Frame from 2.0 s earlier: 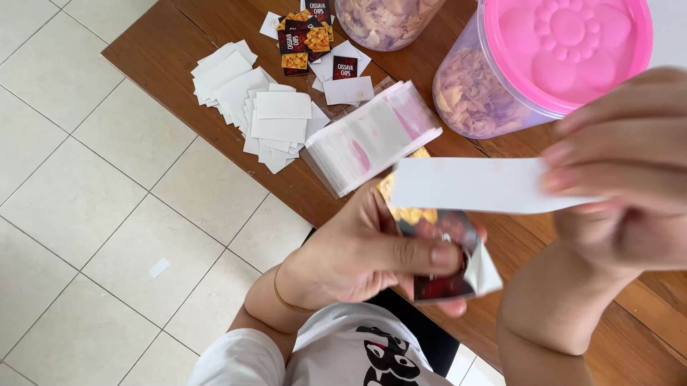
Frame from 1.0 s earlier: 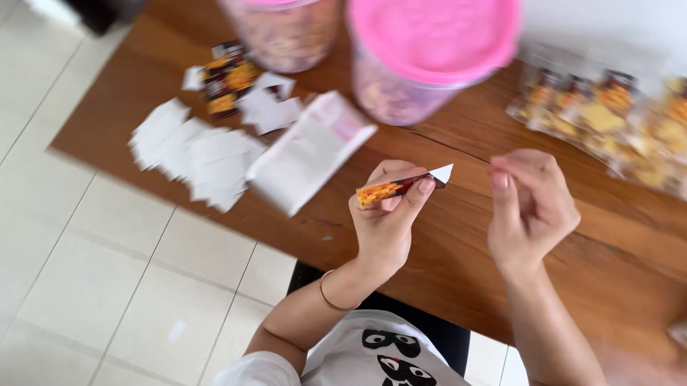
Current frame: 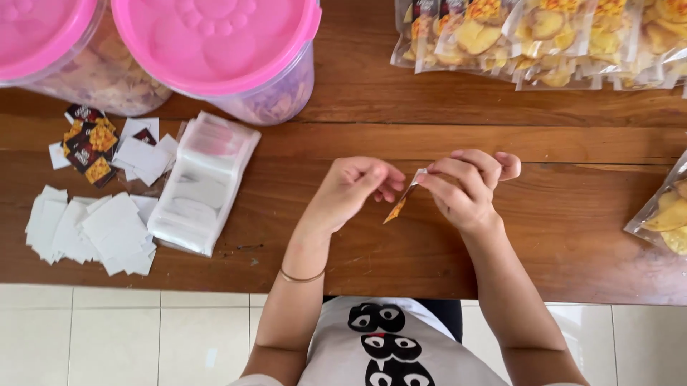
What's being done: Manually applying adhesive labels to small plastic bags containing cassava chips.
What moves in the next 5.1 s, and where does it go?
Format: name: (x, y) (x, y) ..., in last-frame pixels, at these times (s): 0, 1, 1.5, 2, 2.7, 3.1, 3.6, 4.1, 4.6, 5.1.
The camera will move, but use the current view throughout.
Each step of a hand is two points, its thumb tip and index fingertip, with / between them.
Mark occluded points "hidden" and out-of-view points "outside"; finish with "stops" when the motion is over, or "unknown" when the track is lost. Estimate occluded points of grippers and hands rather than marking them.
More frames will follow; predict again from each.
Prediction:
cassava chips label: (404, 197) (478, 152) (464, 142) (589, 244) (673, 273) (640, 262) (499, 217) (404, 133) (431, 174) (410, 180)
white label backing paper: (143, 159) (275, 177) (128, 218) hidden hidden hidden (104, 245) stops
clear zip bag of chips: (666, 214) (666, 214) (666, 214) (666, 214) outside (657, 200) (439, 129) (394, 136) (404, 148) (414, 147)
left hand: (387, 168)/(402, 177) (206, 197)/(215, 196) (66, 233)/(56, 237) unknown
right hand: (430, 169)/(422, 180) (490, 157)/(490, 163) (477, 151)/(480, 135) (629, 232)/(644, 229) outside (673, 259)/(676, 262) (513, 186)/(525, 184) (431, 112)/(444, 107) (446, 143)/(455, 134) (423, 153)/(433, 152)

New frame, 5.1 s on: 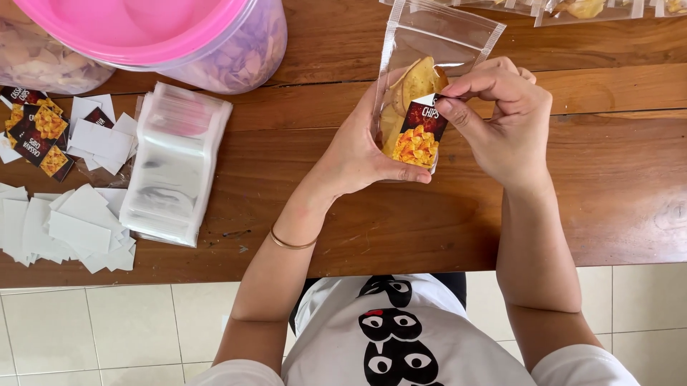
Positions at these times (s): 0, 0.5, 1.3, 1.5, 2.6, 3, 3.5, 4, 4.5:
cassava chips label: (421, 133) (420, 129) (418, 123) (430, 123) (406, 101) (377, 83) (385, 91) (393, 93) (390, 97)
clear zip bag of chips: (426, 91) (422, 99) (421, 99) (427, 99) (400, 83) (356, 64) (359, 59) (365, 60) (361, 64)
left hand: (432, 179)/(416, 70) (432, 165)/(418, 73) (428, 152)/(413, 74) (434, 160)/(424, 81) (387, 102)/(395, 57) (361, 85)/(346, 39) (383, 112)/(340, 63) (389, 111)/(352, 69) (380, 105)/(334, 60)
right hand: (436, 99)/(449, 97) (435, 99)/(451, 97) (412, 112)/(452, 74) (416, 103)/(480, 33) (377, 132)/(444, 43) (415, 99)/(417, 97) (399, 113)/(408, 99) (408, 109)/(414, 107) (410, 111)/(412, 113)

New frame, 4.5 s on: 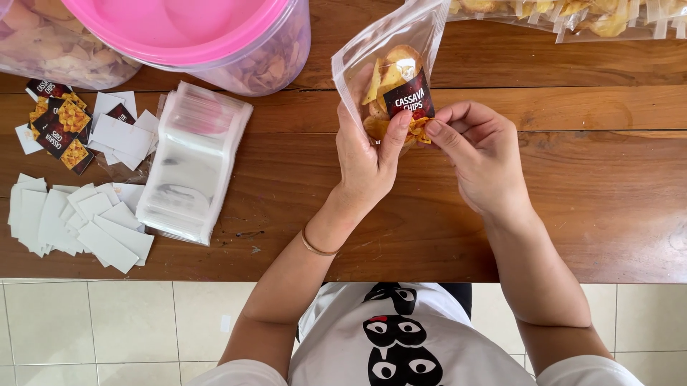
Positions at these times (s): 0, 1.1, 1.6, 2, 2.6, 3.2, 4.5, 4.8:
cassava chips label: (411, 108) (414, 88) (417, 83) (414, 87) (415, 102) (413, 107) (442, 147) (441, 155)
clear zip bag of chips: (394, 77) (382, 67) (382, 60) (377, 65) (380, 84) (380, 83) (443, 122) (444, 131)
left hand: (401, 116)/(358, 70) (417, 115)/(400, 71) (428, 121)/(374, 54) (417, 121)/(367, 67) (432, 146)/(368, 79) (410, 122)/(393, 88) (454, 174)/(446, 88) (453, 188)/(451, 100)
right hand: (430, 123)/(432, 124) (442, 95)/(441, 102) (449, 97)/(447, 107) (421, 110)/(442, 101) (419, 112)/(446, 101) (423, 120)/(462, 70) (453, 90)/(448, 97) (476, 75)/(452, 107)

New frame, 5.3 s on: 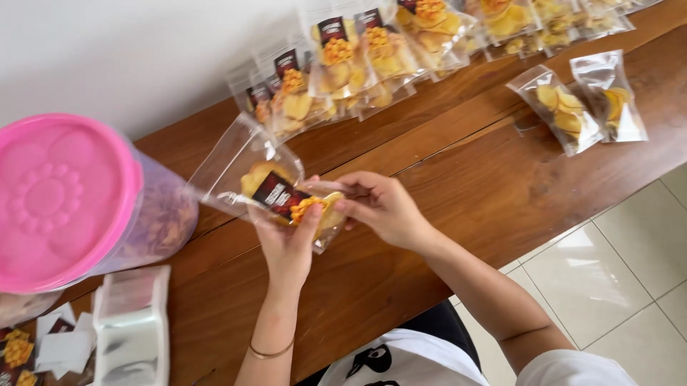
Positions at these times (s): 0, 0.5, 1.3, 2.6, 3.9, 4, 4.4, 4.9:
cassava chips label: (288, 199) outside (479, 0) hidden hidden hidden hidden hidden
clear zip bag of chips: (268, 184) outside (482, 9) hidden hidden hidden hidden hidden
clear zip bag of chips: (557, 109) (557, 109) (557, 109) (368, 192) stops
cassava chips label: (63, 346) (63, 346) (63, 346) (63, 346) (63, 346) (63, 346) (59, 353) (183, 289)
left hand: (329, 204)/(266, 172) (525, 115)/(482, 75) (477, 56)/(451, 48) (342, 279)/(328, 227) outside outside outside (150, 348)/(114, 324)
right hand: (336, 205)/(332, 184) (584, 24)/(589, 20) (493, 27)/(514, 3) (360, 229)/(377, 180) (112, 350)/(107, 351) (82, 348)/(77, 341) (64, 347)/(70, 335) (193, 284)/(207, 276)

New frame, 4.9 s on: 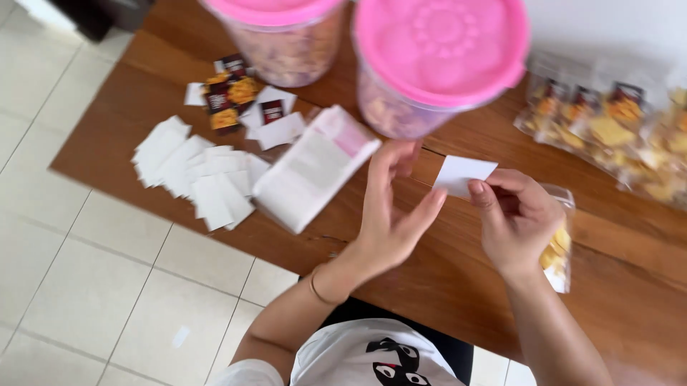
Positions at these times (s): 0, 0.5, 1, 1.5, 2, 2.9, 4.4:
cassava chips label: (465, 177) (507, 217) (497, 225) (490, 237) (486, 236) (482, 238) (532, 208)
left hand: (439, 196)/(421, 155) (522, 198)/(518, 201) (524, 217)/(515, 215) (527, 244)/(516, 235) (518, 240)/(510, 230) (510, 243)/(507, 230) (528, 225)/(527, 213)
right hand: (477, 181)/(481, 184) (491, 229)/(482, 230) (509, 220)/(507, 218) (509, 247)/(502, 241) (503, 247)/(500, 245) (510, 253)/(502, 252) (511, 216)/(513, 223)

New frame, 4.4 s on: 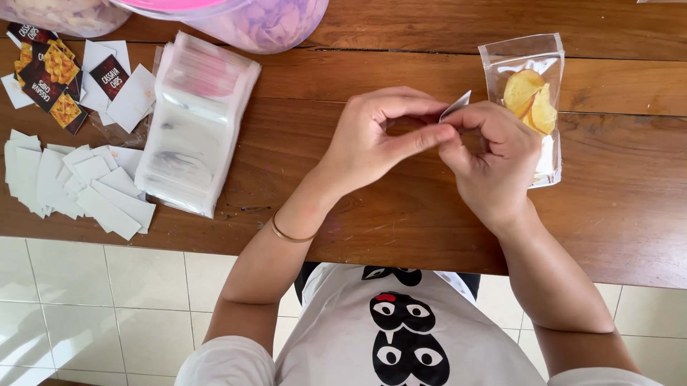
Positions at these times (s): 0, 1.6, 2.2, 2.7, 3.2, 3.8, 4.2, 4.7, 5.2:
clear zip bag of chips: (526, 105) (526, 105) (526, 105) (526, 105) (526, 105) (483, 83) (436, 44) (440, 63) (445, 60)
cassava chips label: (454, 107) hidden outside (395, 45) (660, 51) (580, 119) (467, 78) (459, 92) (458, 89)
white label backing paper: hidden (402, 45) (111, 177) (119, 176) stops
left hand: (449, 138)/(452, 116) (393, 57)/(394, 51) (380, 41)/(384, 32) (383, 45)/(393, 42) (499, 108)/(492, 79) (513, 103)/(456, 32) (436, 79)/(414, 6) (430, 90)/(438, 7) (458, 104)/(444, 13)
right hand: (440, 121)/(446, 130) (431, 50)/(428, 26) (105, 155)/(92, 141) (381, 103)/(378, 88) outside/(680, 79) (602, 87)/(576, 107) (494, 54)/(487, 77) (482, 76)/(478, 95) (478, 78)/(478, 93)

